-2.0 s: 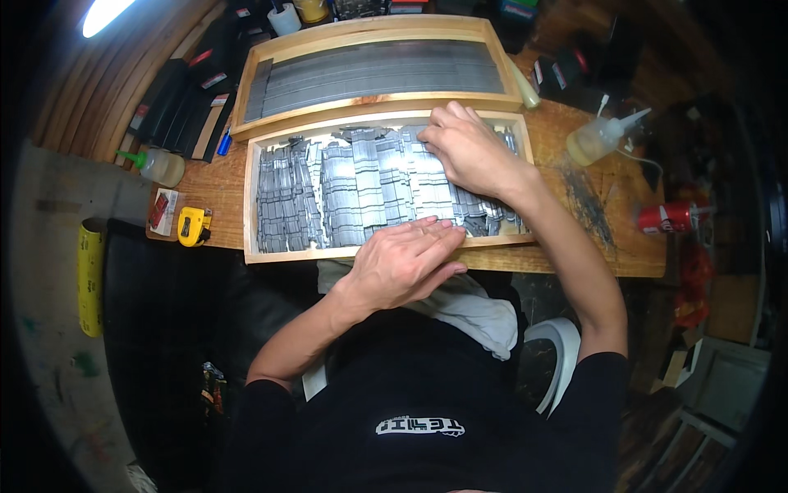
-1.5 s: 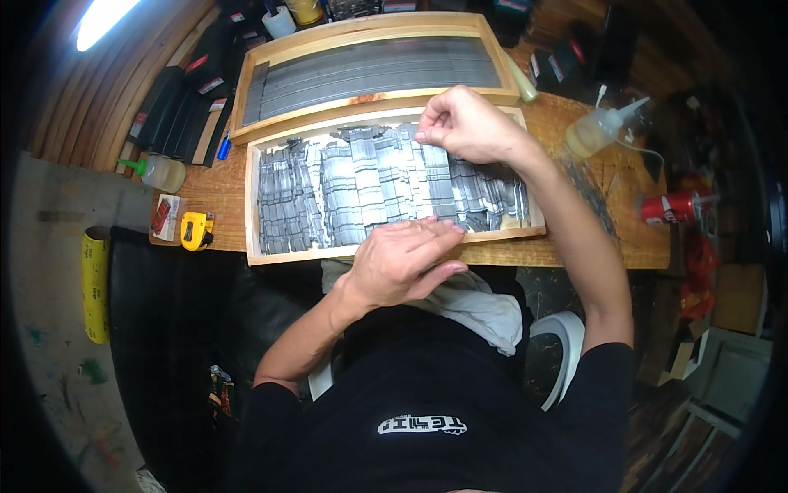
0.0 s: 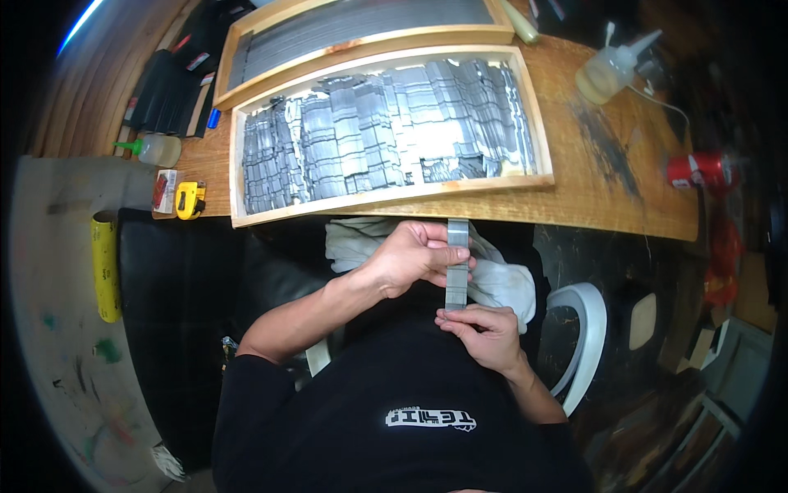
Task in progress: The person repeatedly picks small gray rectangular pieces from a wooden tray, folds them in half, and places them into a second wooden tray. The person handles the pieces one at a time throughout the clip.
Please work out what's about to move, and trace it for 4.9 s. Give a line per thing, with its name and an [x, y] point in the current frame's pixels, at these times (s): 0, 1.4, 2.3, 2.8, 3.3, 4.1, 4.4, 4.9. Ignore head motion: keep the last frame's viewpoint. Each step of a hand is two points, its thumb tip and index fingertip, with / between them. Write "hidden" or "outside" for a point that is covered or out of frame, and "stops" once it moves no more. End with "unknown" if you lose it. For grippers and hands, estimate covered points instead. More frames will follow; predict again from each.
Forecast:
gray strip of stacked thin pieces: [457, 265] [454, 270] [478, 248] [459, 304] [454, 299] [447, 261] [443, 251] [431, 248]
white cloth rag: [483, 277] [484, 281] [485, 268] [479, 264] [476, 265] [479, 251] [471, 267] [457, 278]
left hand: [465, 252]/[469, 246] [468, 268]/[470, 262] [471, 280]/[486, 270] [468, 286]/[478, 281] [463, 285]/[477, 274] [456, 266]/[460, 253] [435, 226]/[445, 227] [432, 243]/[441, 244]
right hand: [448, 325]/[445, 315] [501, 285]/[506, 275] [467, 284]/[476, 250] [470, 262]/[470, 254] [467, 266]/[467, 254] [500, 225]/[490, 228] [463, 277]/[468, 256] [448, 281]/[455, 266]

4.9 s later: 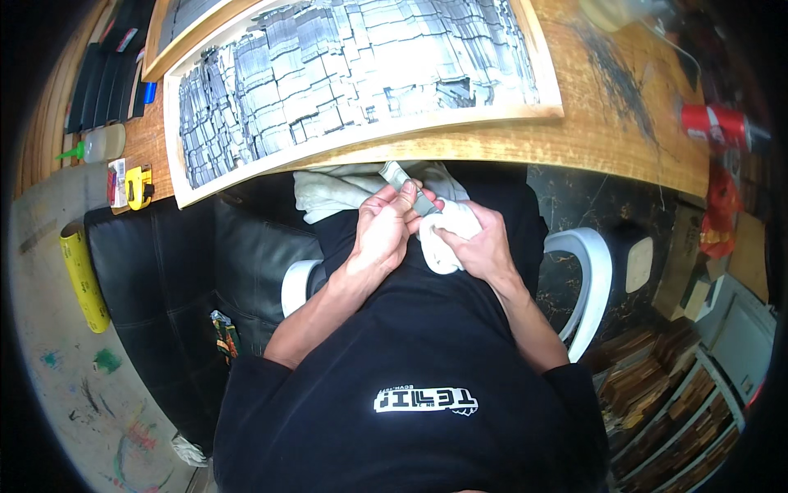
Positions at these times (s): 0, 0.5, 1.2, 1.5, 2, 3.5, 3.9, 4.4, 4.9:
gray strip of stacked thin pieces: [412, 194] [433, 215] [428, 202] [439, 206] [438, 184] [435, 195] [431, 196] [435, 227] [440, 222]
white cloth rag: [446, 227] [472, 206] [472, 206] [485, 234] [462, 221] [460, 220] [457, 220] [382, 187] [382, 187]
left hand: [413, 188]/[423, 188] [424, 188]/[434, 190] [421, 172]/[426, 170] [435, 178]/[438, 178] [454, 192]/[458, 190] [449, 200]/[454, 197] [445, 200]/[450, 198] [432, 197]/[439, 202] [450, 198]/[458, 197]
right hand: [436, 230]/[442, 211] [503, 273]/[507, 234] [504, 263]/[523, 242] [520, 232]/[506, 230] [465, 223]/[470, 214] [456, 218]/[466, 226] [453, 218]/[466, 229] [512, 252]/[522, 231] [432, 294]/[434, 276]

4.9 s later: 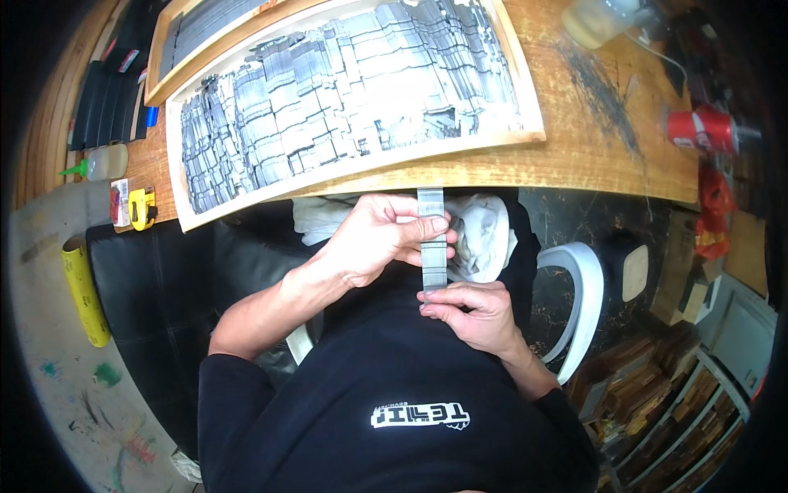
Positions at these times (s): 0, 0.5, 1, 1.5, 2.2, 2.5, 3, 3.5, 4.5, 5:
left hand: [441, 221]/[449, 219] [443, 204]/[464, 190] [418, 252]/[428, 234] [409, 261]/[418, 248] [407, 259]/[413, 251] [407, 262]/[412, 255] [409, 263]/[415, 248] [412, 261]/[418, 245] [418, 259]/[421, 242] [415, 235]/[425, 216]
right hand: [426, 312]/[427, 295] [437, 226]/[439, 194] [407, 252]/[400, 230] [398, 262]/[395, 249] [396, 260]/[397, 239] [397, 262]/[397, 243] [398, 262]/[401, 246] [404, 256]/[406, 246] [406, 251]/[410, 241] [575, 173]/[573, 175]

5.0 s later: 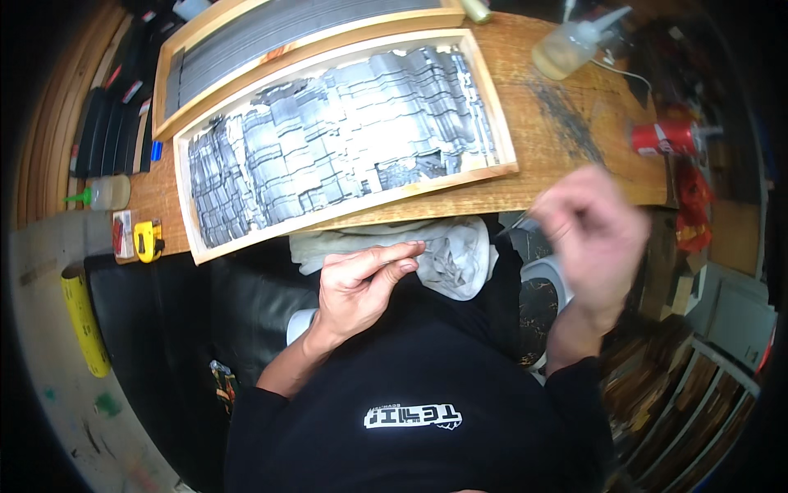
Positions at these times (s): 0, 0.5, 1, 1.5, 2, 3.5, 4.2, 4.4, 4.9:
gray strip of stacked thin pieces: hidden hidden [442, 244] [406, 265] hidden hidden hidden hidden hidden
left hand: [409, 261]/[417, 244] [450, 238]/[464, 213] [447, 275]/[456, 262] [416, 266]/[420, 261] [404, 285]/[410, 274] [400, 288]/[405, 283] [406, 291]/[408, 283] [405, 289]/[409, 276] [399, 286]/[405, 269]
right hand: [541, 198]/[539, 201] [487, 227]/[492, 221] [433, 258]/[434, 248] [405, 253]/[399, 246] [401, 289]/[397, 277] [395, 290]/[394, 279] [397, 294]/[394, 281] [392, 293]/[389, 280] [397, 288]/[399, 279]

